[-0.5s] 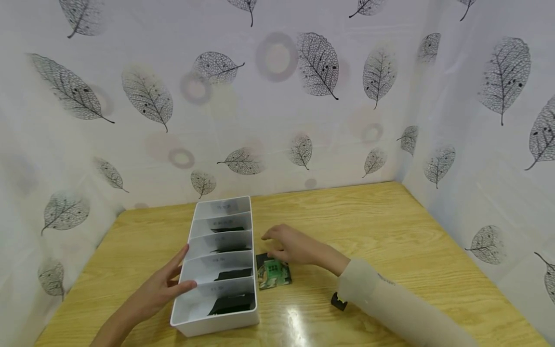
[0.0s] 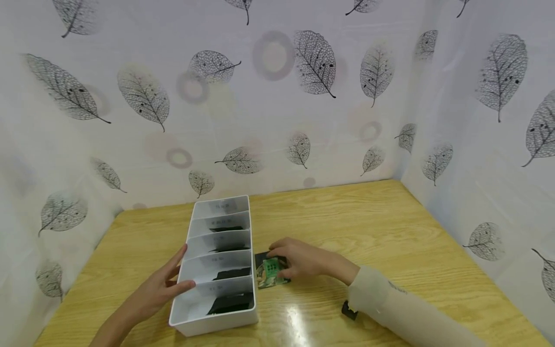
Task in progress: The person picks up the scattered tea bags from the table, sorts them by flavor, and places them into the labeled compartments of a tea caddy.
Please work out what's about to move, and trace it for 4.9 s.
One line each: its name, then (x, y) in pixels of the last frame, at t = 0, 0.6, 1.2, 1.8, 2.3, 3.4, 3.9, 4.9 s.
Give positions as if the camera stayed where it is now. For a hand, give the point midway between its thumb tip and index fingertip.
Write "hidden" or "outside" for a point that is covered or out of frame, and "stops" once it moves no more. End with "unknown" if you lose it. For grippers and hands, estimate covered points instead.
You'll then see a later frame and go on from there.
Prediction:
green and black tea bag packet: (271, 271) (277, 263) (278, 264) (281, 264) (291, 266) (272, 212) (232, 188) (233, 213)
right hand: (272, 268) (285, 272) (280, 258) (274, 262) (285, 253) (277, 198) (241, 182) (237, 212)

